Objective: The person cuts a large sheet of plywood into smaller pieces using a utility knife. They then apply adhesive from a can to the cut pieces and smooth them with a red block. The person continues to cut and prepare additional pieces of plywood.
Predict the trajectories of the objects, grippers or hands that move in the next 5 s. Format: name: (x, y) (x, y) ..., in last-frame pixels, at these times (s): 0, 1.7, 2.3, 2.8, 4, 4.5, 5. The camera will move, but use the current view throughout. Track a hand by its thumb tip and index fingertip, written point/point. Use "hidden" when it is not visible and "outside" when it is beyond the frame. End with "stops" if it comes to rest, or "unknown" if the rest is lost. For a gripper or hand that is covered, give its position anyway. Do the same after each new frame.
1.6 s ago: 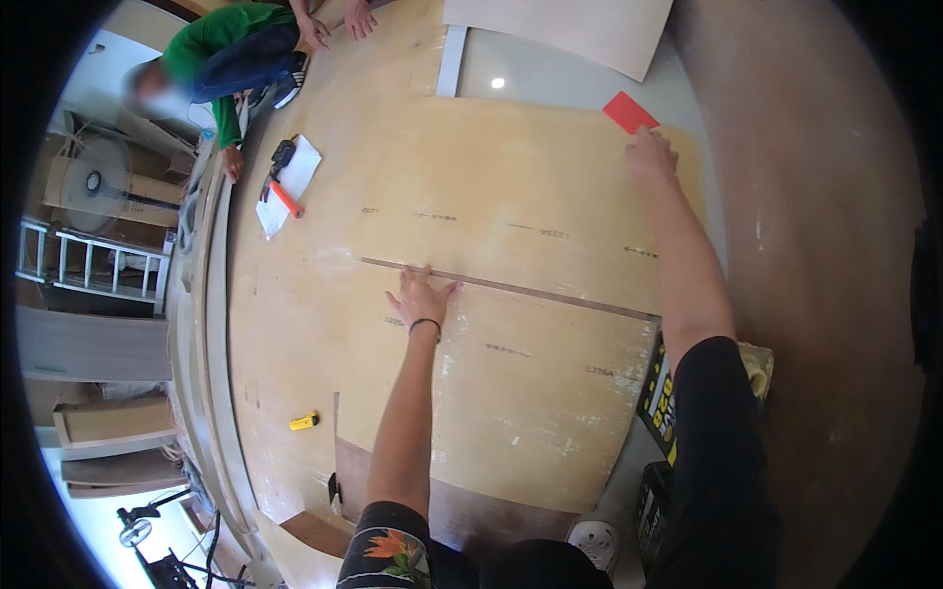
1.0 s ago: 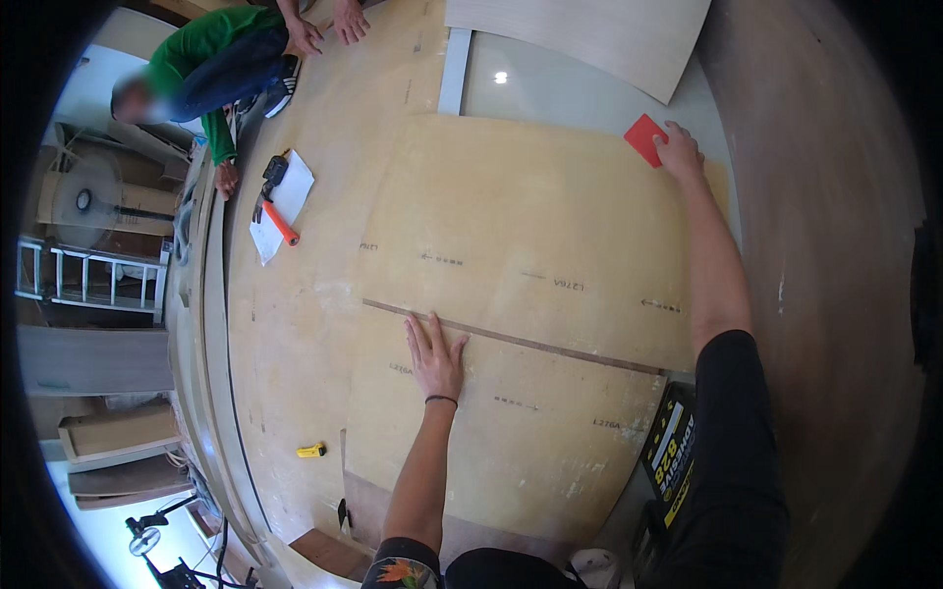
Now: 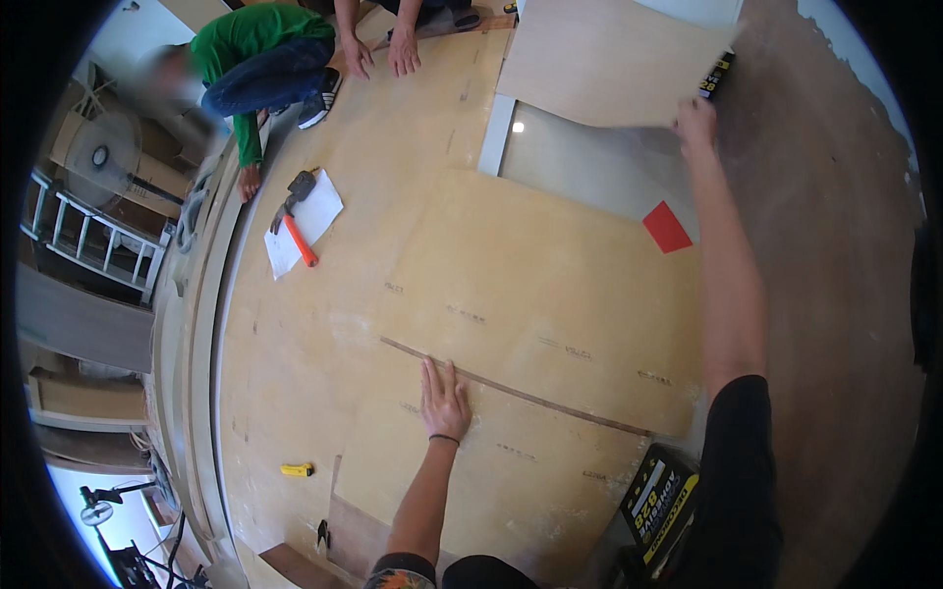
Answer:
thin plywood sheet: (619, 62) hidden hidden hidden hidden hidden outside
thin plywood sheet: hidden outside outside outside (241, 452) (262, 445) (266, 448)
right hand: (676, 95)/(672, 93) outside (276, 580)/(287, 570) outside (300, 429)/(304, 404) (331, 426)/(328, 406) (303, 441)/(311, 437)

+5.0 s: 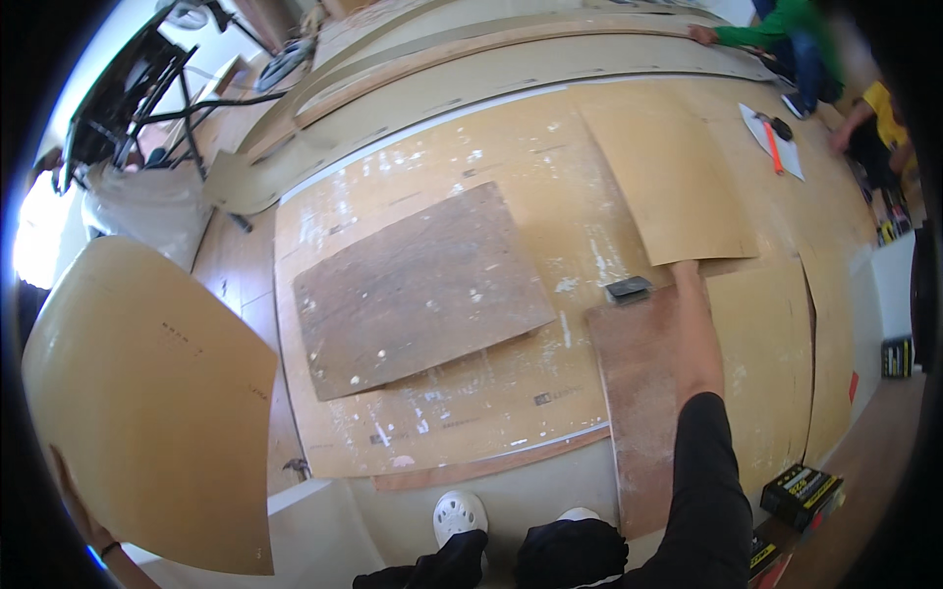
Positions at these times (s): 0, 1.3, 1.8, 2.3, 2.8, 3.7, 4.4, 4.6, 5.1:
thin plywood sheet: (155, 405) (394, 328) (391, 315) (391, 310) (385, 307) (407, 318) (410, 324) (414, 324) (443, 328)
thin plywood sheet: (666, 177) (647, 217) stops
yellow utility knife: hidden (605, 352) (591, 390) (577, 380) (574, 378) (600, 392) (606, 398) (643, 383) (685, 372)
right hand: (670, 213)/(666, 218) (582, 356)/(595, 359) (576, 381)/(577, 380) (550, 383)/(566, 384) (551, 382)/(568, 381) (576, 401)/(592, 397) (581, 409)/(597, 405) (617, 389)/(632, 385) (662, 372)/(674, 372)

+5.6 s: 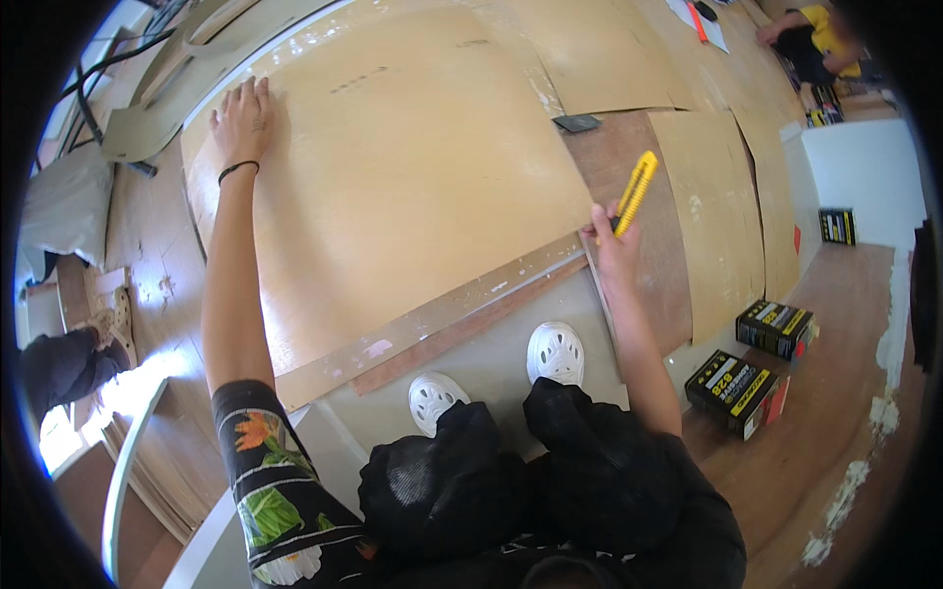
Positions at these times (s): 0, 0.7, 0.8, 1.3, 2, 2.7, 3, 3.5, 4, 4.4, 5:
thin plywood sheet: (395, 184) (351, 170) (353, 175) stops
yellow utility knife: (632, 194) (578, 191) (577, 191) (563, 185) (568, 200) (579, 211) (569, 209) (579, 217) (557, 277) (541, 266) (537, 268)
left hand: (265, 84)/(254, 79) (454, 243)/(412, 179) (461, 253)/(414, 179) (485, 227)/(487, 216) (463, 180)/(453, 169) (395, 151)/(381, 135) (395, 155)/(381, 137) (395, 152)/(385, 135) (419, 173)/(390, 149) (474, 248)/(462, 180) (473, 250)/(465, 182)
right hand: (594, 208)/(606, 215) (540, 213)/(551, 211) (539, 213)/(550, 211) (523, 211)/(541, 208) (564, 202)/(561, 202) (599, 224)/(564, 223) (586, 226)/(558, 222) (593, 232)/(568, 229) (551, 256)/(545, 243) (528, 241)/(533, 209) (523, 245)/(525, 213)

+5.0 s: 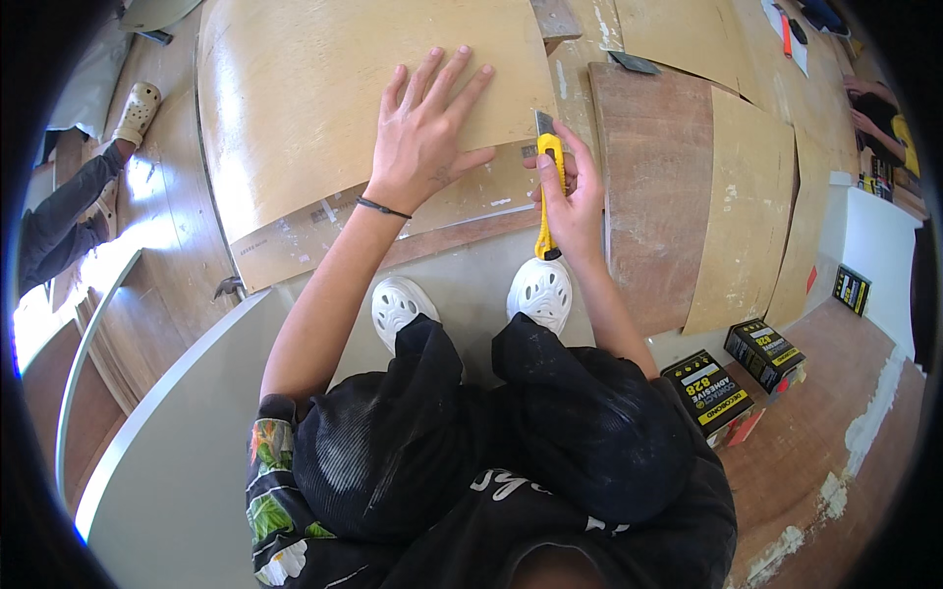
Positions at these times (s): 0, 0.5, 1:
yellow utility knife: (550, 188) (548, 185) (579, 188)
right hand: (541, 158)/(552, 126) (539, 156)/(548, 124) (574, 143)/(580, 131)

